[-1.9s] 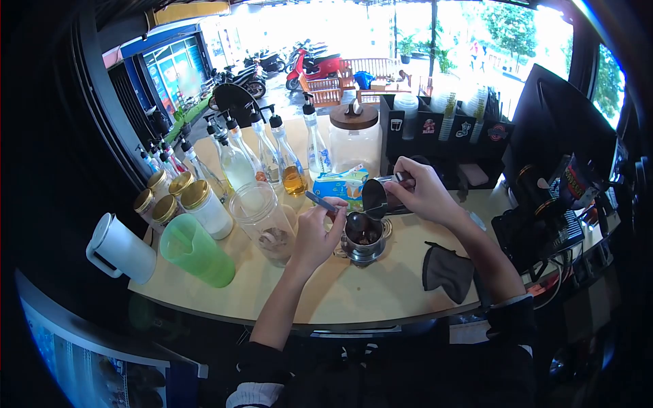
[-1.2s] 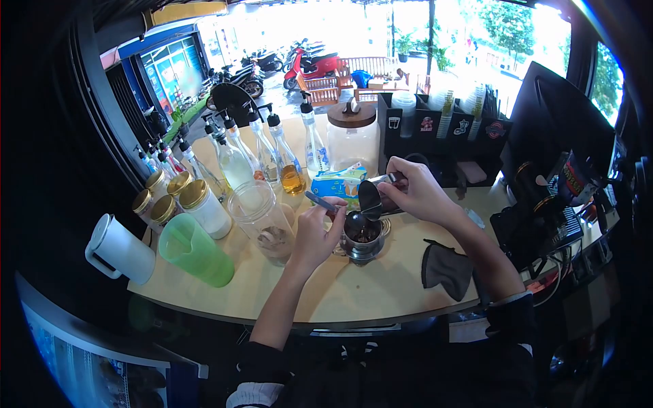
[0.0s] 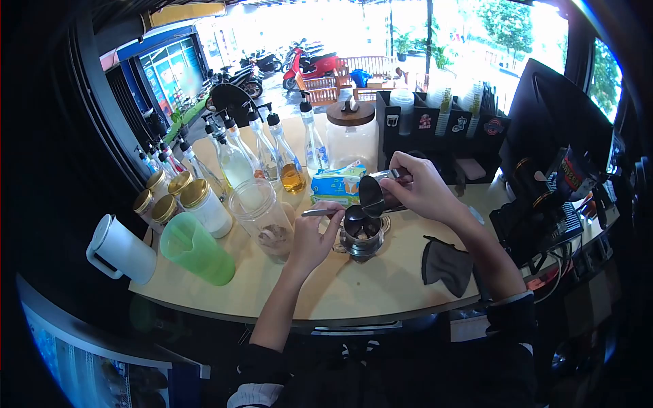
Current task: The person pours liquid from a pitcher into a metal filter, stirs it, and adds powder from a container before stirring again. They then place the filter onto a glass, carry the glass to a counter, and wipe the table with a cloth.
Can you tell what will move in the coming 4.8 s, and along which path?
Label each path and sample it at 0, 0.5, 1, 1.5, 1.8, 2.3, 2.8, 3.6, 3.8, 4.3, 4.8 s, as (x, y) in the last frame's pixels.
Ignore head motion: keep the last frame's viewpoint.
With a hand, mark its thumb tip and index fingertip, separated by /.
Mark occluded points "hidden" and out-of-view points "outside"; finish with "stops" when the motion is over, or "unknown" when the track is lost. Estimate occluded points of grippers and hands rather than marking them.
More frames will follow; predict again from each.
stainless steel pitcher: (381, 193) (376, 192) (377, 194) (377, 197) (370, 197) (373, 195) (391, 198) (424, 213) (423, 215) (430, 209) (430, 209)
metal spoon: (331, 212) (329, 219) (330, 218) (320, 213) (315, 216) (312, 218) (322, 218) (338, 217) (344, 215) (375, 212) (369, 230)
left hand: (341, 211)/(340, 207) (343, 219)/(342, 215) (342, 218)/(342, 214) (333, 211)/(333, 209) (327, 213)/(327, 211) (326, 215)/(325, 211) (335, 215)/(335, 212) (348, 216)/(349, 212) (354, 215)/(354, 211) (378, 222)/(375, 201) (365, 242)/(353, 208)
right hand: (384, 180)/(394, 173) (377, 178)/(395, 173) (378, 179)/(393, 175) (379, 183)/(395, 178) (371, 183)/(385, 178) (375, 181)/(388, 176) (394, 183)/(408, 179) (440, 197)/(443, 203) (439, 204)/(442, 202) (391, 221)/(384, 207) (377, 249)/(375, 241)

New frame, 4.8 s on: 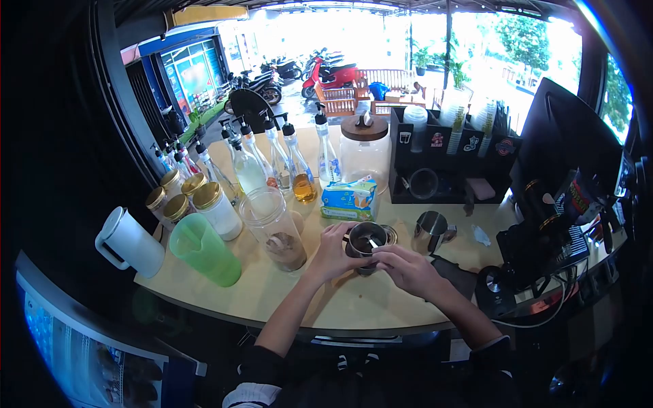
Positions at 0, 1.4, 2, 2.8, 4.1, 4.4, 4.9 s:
metal spoon: (373, 245) (380, 240) (386, 233) (388, 227) (431, 213) (422, 241) (408, 252)
metal coffee drip filter: (366, 242) (365, 228) (361, 230) (364, 234) (357, 225) (360, 222) (358, 218)
left hand: (370, 256)/(360, 222) (367, 246)/(361, 206) (357, 251)/(365, 206) (357, 254)/(367, 211) (362, 242)/(350, 202) (366, 237)/(349, 201) (367, 232)/(346, 199)
right hand: (379, 264)/(379, 257) (396, 252)/(393, 247) (412, 218)/(401, 221) (402, 206)/(394, 209) (475, 208)/(463, 205) (449, 240)/(440, 239) (417, 264)/(415, 257)

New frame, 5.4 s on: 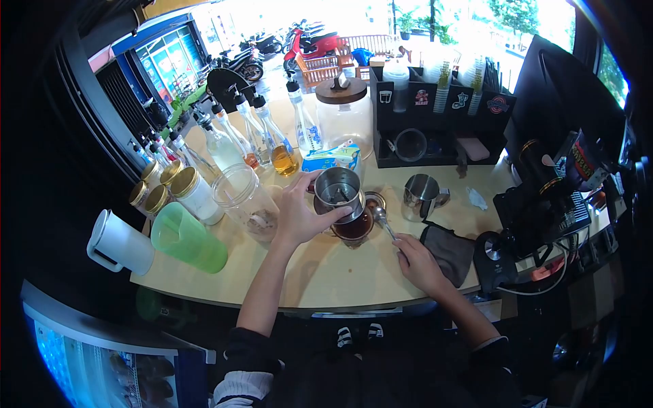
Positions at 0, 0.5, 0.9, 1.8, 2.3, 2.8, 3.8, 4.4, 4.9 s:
stainless steel pitcher: (419, 197) (419, 197) (419, 195) (377, 186) (365, 190) (370, 188) (366, 169) (371, 161) (424, 184)
metal coffee drip filter: (338, 192) (341, 202) (342, 201) (345, 199) (342, 202) (344, 202) (345, 205) (338, 195) (335, 187)
left hand: (347, 208)/(325, 173) (349, 220)/(330, 178) (346, 219)/(333, 181) (358, 212)/(336, 181) (356, 216)/(336, 181) (356, 216)/(336, 181) (356, 221)/(333, 185) (355, 212)/(325, 176) (346, 200)/(316, 167)
right hand: (400, 252)/(396, 240) (448, 192)/(448, 185) (438, 184)/(439, 192) (382, 168)/(399, 166) (366, 179)/(379, 168) (373, 177)/(382, 167) (370, 157)/(387, 149) (376, 141)/(392, 141) (438, 161)/(444, 171)

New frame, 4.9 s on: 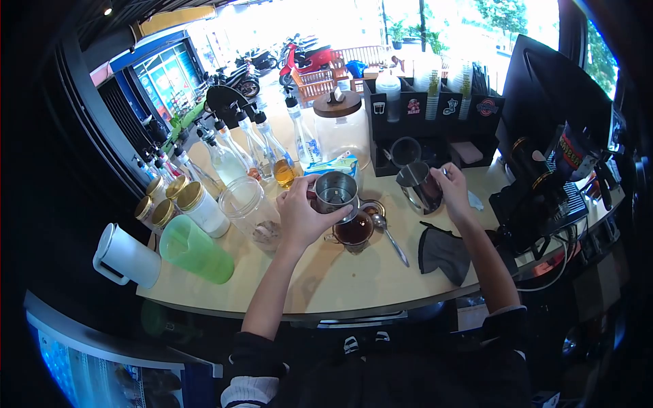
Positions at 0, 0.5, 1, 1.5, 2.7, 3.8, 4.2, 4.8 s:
metal coffee drip filter: (336, 194) (338, 200) (338, 202) (344, 193) (373, 203) stops
glass mug of coffee: (353, 232) (353, 232) (353, 232) (353, 232) (353, 232) (350, 231) (348, 234) (314, 239)
dark grey cloth: (443, 253) (443, 253) (443, 253) (443, 253) (443, 253) (438, 254) (437, 244) (372, 231)
left hand: (347, 206)/(317, 177) (348, 211)/(321, 186) (348, 214)/(321, 185) (353, 204)/(327, 176) (367, 213)/(364, 184) (330, 230)/(336, 241) (328, 229)/(337, 240) (292, 232)/(306, 241)
right hand: (432, 165)/(438, 174) (440, 185)/(442, 193) (431, 204)/(438, 194) (392, 242)/(397, 238) (405, 248)/(409, 244) (427, 270)/(435, 241) (441, 251)/(444, 241) (379, 236)/(384, 227)

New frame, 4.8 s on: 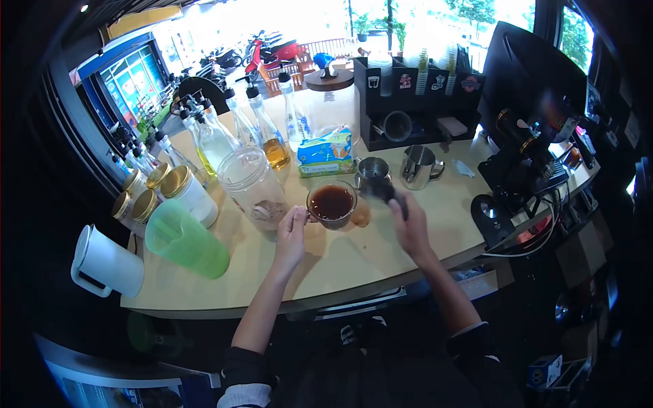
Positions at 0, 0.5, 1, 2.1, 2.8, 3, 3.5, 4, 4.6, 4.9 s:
glass mug of coffee: (332, 205) (322, 208) (353, 204) (367, 206) (355, 210) (350, 213) (337, 223) (342, 231) (427, 281) (492, 332)
dark grey cloth: (388, 194) (356, 230) (358, 229) (362, 232) (357, 235) (356, 236) (364, 229) stops
left hand: (300, 204)/(314, 214) (291, 209)/(304, 221) (325, 200)/(337, 211) (342, 203)/(344, 219) (328, 205)/(330, 224) (322, 208)/(326, 226) (309, 218)/(314, 236) (309, 226)/(316, 244) (396, 269)/(395, 287) (474, 321)/(464, 333)
right hand: (392, 201)/(394, 192) (351, 228)/(351, 215) (368, 232)/(383, 195) (370, 231)/(380, 204) (365, 243)/(377, 203) (364, 246)/(375, 207) (364, 245)/(374, 210) (367, 244)/(376, 204) (421, 308)/(438, 260) (483, 358)/(507, 317)

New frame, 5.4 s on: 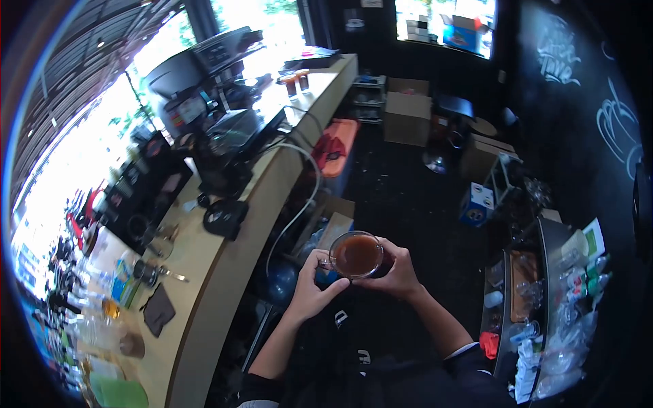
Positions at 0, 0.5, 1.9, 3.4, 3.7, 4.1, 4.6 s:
glass mug of coffee: (357, 256) (398, 168) (335, 88) (299, 92) stops
left hand: (345, 276)/(334, 263) (391, 184)/(381, 172) (337, 96)/(326, 96) (303, 98)/(295, 99) (303, 98)/(294, 100) (303, 96)/(290, 94) (304, 96)/(292, 93)
right hand: (355, 279)/(361, 236) (396, 184)/(404, 156) (341, 90)/(332, 83) (306, 92)/(296, 88) (306, 92)/(297, 88) stops

